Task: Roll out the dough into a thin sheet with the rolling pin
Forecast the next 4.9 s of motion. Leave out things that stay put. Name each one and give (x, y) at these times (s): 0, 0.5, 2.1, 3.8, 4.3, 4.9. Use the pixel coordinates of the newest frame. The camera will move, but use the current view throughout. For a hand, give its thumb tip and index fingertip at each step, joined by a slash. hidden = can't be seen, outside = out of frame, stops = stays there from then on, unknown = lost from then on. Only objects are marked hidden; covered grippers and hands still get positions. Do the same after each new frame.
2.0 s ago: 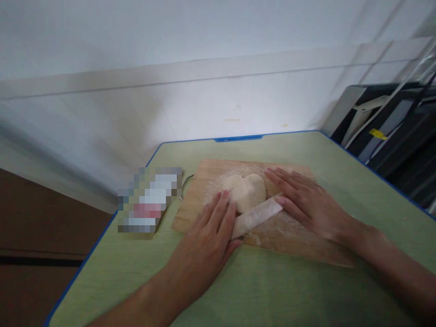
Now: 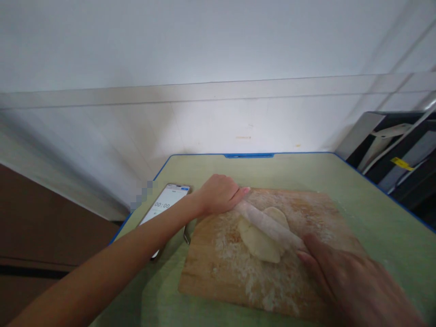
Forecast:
wooden rolling pin: (270, 226) (269, 233) (267, 239) (256, 261) (275, 250) (276, 242)
left hand: (248, 190)/(229, 201) (243, 195)/(230, 204) (242, 200)/(228, 210) (232, 229)/(224, 230) (240, 254)/(222, 233) (265, 274)/(248, 220)
right hand: (312, 259)/(305, 256) (306, 275)/(302, 261) (321, 287)/(297, 261) (288, 325)/(284, 280) (321, 284)/(311, 255) (304, 269)/(291, 225)

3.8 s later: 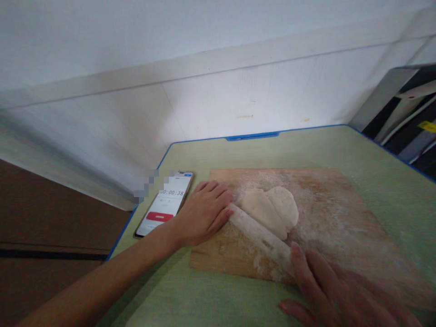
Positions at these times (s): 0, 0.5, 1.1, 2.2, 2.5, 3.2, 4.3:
wooden rolling pin: (262, 238) (281, 227) (282, 220) (282, 232) (285, 240) (286, 255) (276, 211)
left hand: (236, 209)/(228, 211) (245, 232)/(226, 215) (272, 250)/(252, 200) (285, 295)/(250, 212) (289, 316)/(252, 223) (240, 259)/(251, 241) (275, 235)/(249, 188)
right hand: (295, 293)/(290, 254) (330, 256)/(319, 229) (312, 243)/(298, 202) (313, 261)/(305, 209) (317, 273)/(309, 222) (348, 273)/(319, 242) (300, 207)/(282, 180)

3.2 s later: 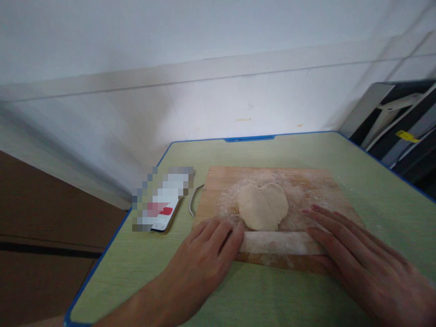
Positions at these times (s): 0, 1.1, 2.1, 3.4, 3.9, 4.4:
wooden rolling pin: (275, 243) (268, 204) (290, 236) (272, 204) (283, 214) (294, 228)
left hand: (233, 245)/(244, 230) (266, 225)/(244, 183) (250, 269)/(269, 242) (266, 258)/(279, 230) (289, 260)/(295, 235) (309, 277)/(311, 255)
right hand: (330, 258)/(305, 232) (289, 200)/(275, 177) (308, 239)/(297, 217) (271, 177)/(256, 172) (280, 182)/(265, 174) (301, 196)/(284, 181)

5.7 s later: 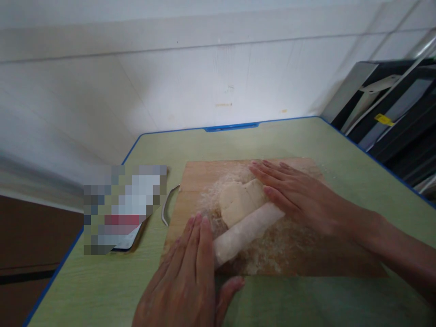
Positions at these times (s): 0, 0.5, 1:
wooden rolling pin: (247, 232) (261, 253) (265, 253)
right hand: (265, 193)/(251, 170) (288, 225)/(271, 190) (302, 248)/(289, 205)

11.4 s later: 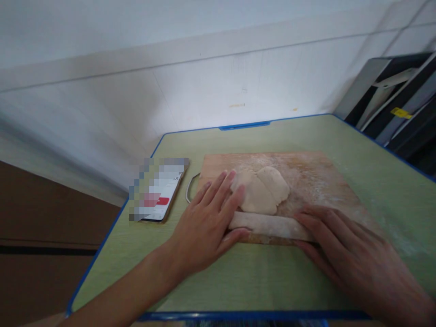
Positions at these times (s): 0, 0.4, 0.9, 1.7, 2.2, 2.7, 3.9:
wooden rolling pin: (266, 224) (275, 193) (277, 183) (282, 175) (282, 172) (280, 168) (288, 166)
left hand: (251, 232)/(244, 189) (254, 202)/(247, 176) (266, 160)/(258, 158) (272, 147)/(254, 161) (270, 144)/(257, 157) (268, 141)/(256, 154) (263, 132)/(256, 145)
right hand: (304, 242)/(296, 221) (312, 213)/(311, 204) (297, 206)/(298, 178) unknown

